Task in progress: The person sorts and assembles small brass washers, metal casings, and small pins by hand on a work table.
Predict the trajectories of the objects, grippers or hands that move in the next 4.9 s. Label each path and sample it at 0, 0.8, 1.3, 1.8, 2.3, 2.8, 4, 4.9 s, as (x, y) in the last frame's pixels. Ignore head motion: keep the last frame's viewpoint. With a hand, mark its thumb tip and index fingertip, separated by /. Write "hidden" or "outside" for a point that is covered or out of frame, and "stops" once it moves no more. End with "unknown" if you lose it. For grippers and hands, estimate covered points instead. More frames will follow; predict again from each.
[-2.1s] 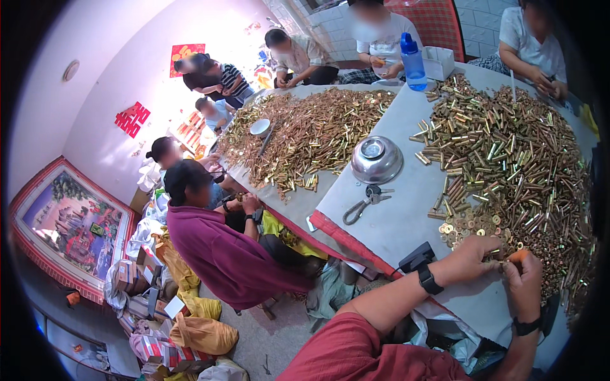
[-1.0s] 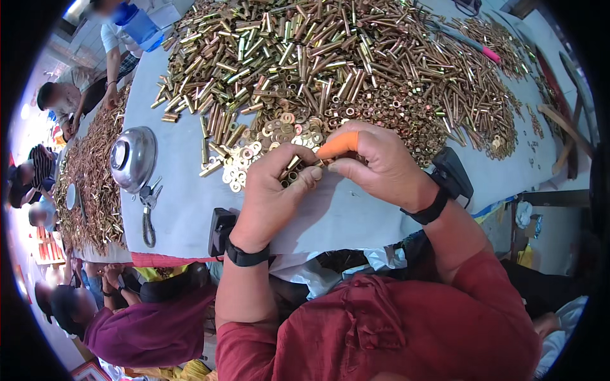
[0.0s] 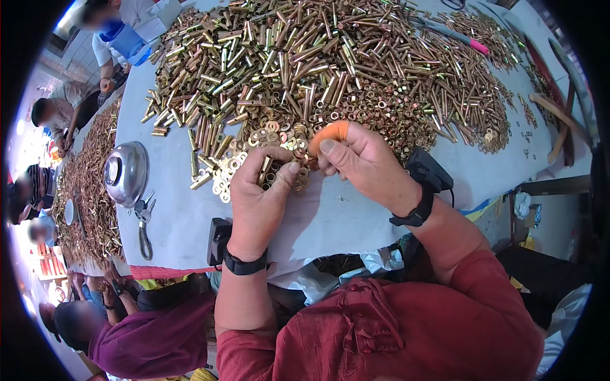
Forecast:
bunch of brass sleeves: (271, 173) (275, 181) (261, 169) (265, 165) (246, 163) (252, 162) (288, 176) (272, 180)
brass anchor bolt: (301, 164) (308, 171) (321, 231) hidden hidden hidden hidden hidden
left hand: (296, 166)/(289, 160) (296, 174)/(291, 169) (290, 161)/(284, 153) (291, 159)/(287, 151) (261, 153)/(264, 148) (269, 158)/(267, 144) (317, 180)/(309, 156) (236, 149)/(283, 136)
right hand: (319, 145)/(308, 149) (317, 173)/(312, 160) (333, 193)/(320, 179) (336, 111)/(336, 100) (345, 106)/(341, 90) (304, 147)/(294, 136) (306, 162)/(304, 146) (289, 197)/(270, 150)

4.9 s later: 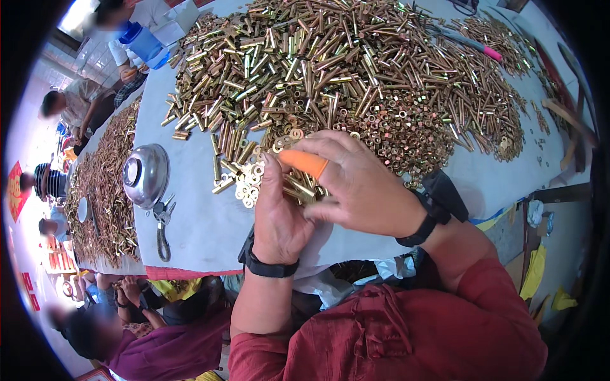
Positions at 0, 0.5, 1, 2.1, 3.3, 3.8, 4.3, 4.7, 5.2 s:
bunch of brass sleeves: (296, 187) (293, 187) (298, 190) (284, 172) (268, 166) (253, 172) (303, 180) (298, 179) (287, 176)
brass anchor bolt: hidden hidden hidden (363, 108) (315, 172) (277, 162) (329, 169) (324, 172) (314, 164)
left hand: (261, 154)/(308, 143) (328, 188)/(321, 159) (321, 187)/(318, 163) (297, 167)/(299, 154) (283, 159)/(282, 149) (270, 161)/(273, 147) (326, 181)/(318, 172) (327, 181)/(320, 175) (317, 176)/(308, 167)
right hand: (313, 203)/(297, 157) (312, 208)/(293, 171) (317, 202)/(299, 172) (375, 112)/(375, 103) (325, 184)/(326, 160) (328, 205)/(330, 190) (339, 160)/(338, 152) (337, 176)/(330, 161) (379, 153)/(371, 141)

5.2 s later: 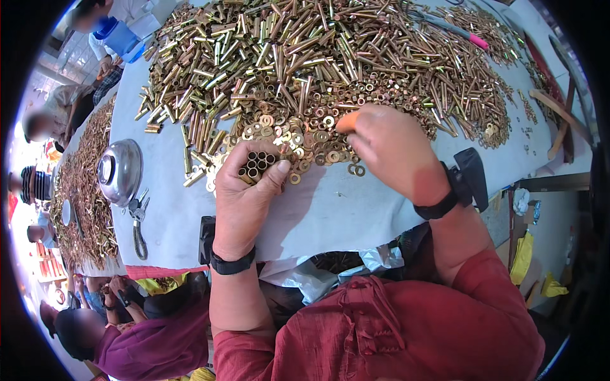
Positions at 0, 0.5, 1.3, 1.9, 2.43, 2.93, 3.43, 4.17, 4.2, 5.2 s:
bunch of brass sleeves: (256, 166) (266, 163) (277, 167) (294, 164) (307, 160) (270, 169) (259, 169) (274, 169) (273, 169) (277, 158)
brass anchor bolt: (284, 152) (293, 155) (297, 155) (316, 155) (328, 154) (300, 155) (295, 176) hidden hidden hidden
left hand: (287, 165)/(279, 156) (293, 164)/(285, 157) (293, 173)/(287, 160) (309, 179)/(300, 161) (323, 171)/(311, 152) (296, 165)/(287, 159) (287, 163)/(278, 157) (299, 174)/(291, 162) (299, 173)/(291, 161) (299, 158)/(294, 146)
right hand: (354, 139)/(346, 127) (330, 139)/(327, 126) (307, 147)/(299, 143) (322, 156)/(330, 148) (327, 150)/(331, 143) (316, 137)/(304, 137) (313, 165)/(303, 166) (339, 108)/(328, 84) (333, 113)/(323, 88) (321, 148)/(320, 134)

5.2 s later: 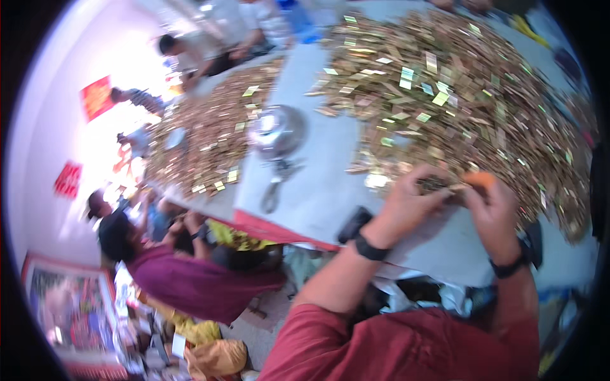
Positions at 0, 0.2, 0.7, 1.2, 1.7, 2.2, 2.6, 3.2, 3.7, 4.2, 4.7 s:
bunch of brass sleeves: (432, 184) (420, 176) (424, 170) (435, 173) (442, 179) (448, 190) (447, 190) (414, 185) (407, 175) (404, 175) (413, 181)
brass anchor bolt: (457, 188) (447, 191) (447, 179) (458, 185) (460, 183) (462, 191) (462, 194) hidden hidden hidden hidden
left hand: (448, 191)/(447, 180) (438, 179)/(437, 170) (440, 169)/(440, 160) (445, 176)/(440, 166) (445, 188)/(441, 170) (451, 199)/(448, 185) (451, 201)/(449, 185) (434, 191)/(431, 178) (430, 179)/(427, 172) (425, 178)/(424, 172) (435, 186)/(431, 181)
right hand: (466, 191)/(469, 179) (455, 208)/(457, 201) (459, 196)/(464, 190) (472, 190)/(472, 179) (482, 172)/(484, 169) (467, 182)/(465, 182) (469, 180)/(465, 180) (479, 175)/(476, 164) (488, 181)/(484, 171) stops

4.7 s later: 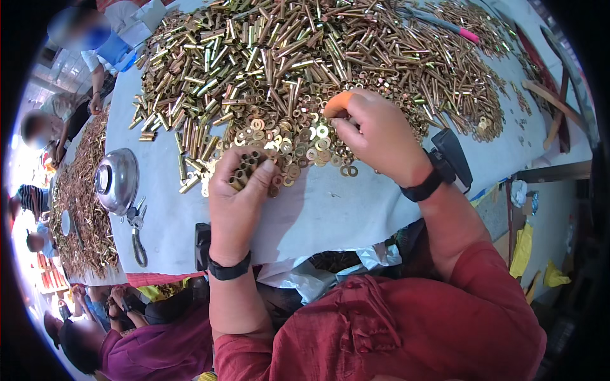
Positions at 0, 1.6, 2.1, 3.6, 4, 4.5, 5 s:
bunch of brass sleeves: (246, 169) (279, 178) (260, 171) (249, 164) (221, 166) (219, 165) (248, 169)
brass anchor bolt: hidden hidden hidden (288, 140) (276, 156) (268, 163) (274, 156)
left hand: (273, 161)/(268, 157) (295, 182)/(290, 171) (282, 170)/(277, 161) (265, 159)/(265, 150) (236, 153)/(242, 145) (232, 148)/(243, 149) (267, 157)/(273, 155)
right hand: (342, 120)/(337, 110) (307, 168)/(313, 155) (306, 148)/(302, 157) (314, 131)/(310, 120) (301, 153)/(301, 139) (286, 175)/(282, 143) (283, 180)/(279, 141)

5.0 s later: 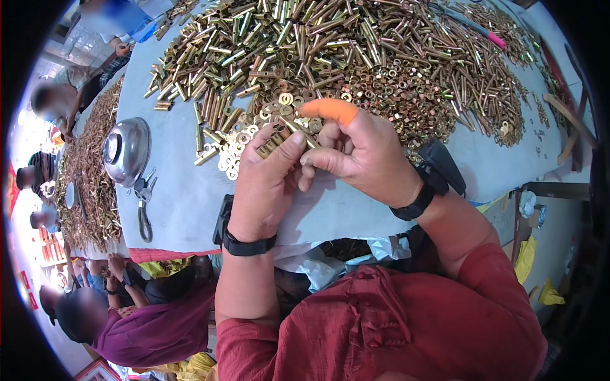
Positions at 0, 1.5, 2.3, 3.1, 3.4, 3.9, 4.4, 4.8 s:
bunch of brass sleeves: (273, 144) (298, 153) (278, 143) (319, 144) (322, 141) (299, 147) (287, 149) (300, 168)
brass anchor bolt: (301, 132) (326, 141) (304, 133) (342, 141) (338, 131) (326, 133) (318, 142) (330, 164)
left hand: (295, 133)/(300, 132) (321, 156)/(312, 147) (303, 141)/(299, 137) (335, 155)/(319, 142) (335, 151)/(321, 139) (319, 147)/(313, 134) (312, 145)/(308, 140) (328, 180)/(326, 173)
right hand: (309, 158)/(308, 117) (331, 128)/(325, 123) (359, 116)/(351, 101) (347, 141)/(352, 133) (339, 136)/(345, 131) (338, 129)/(334, 127) (342, 122)/(328, 136) (358, 107)/(352, 99)

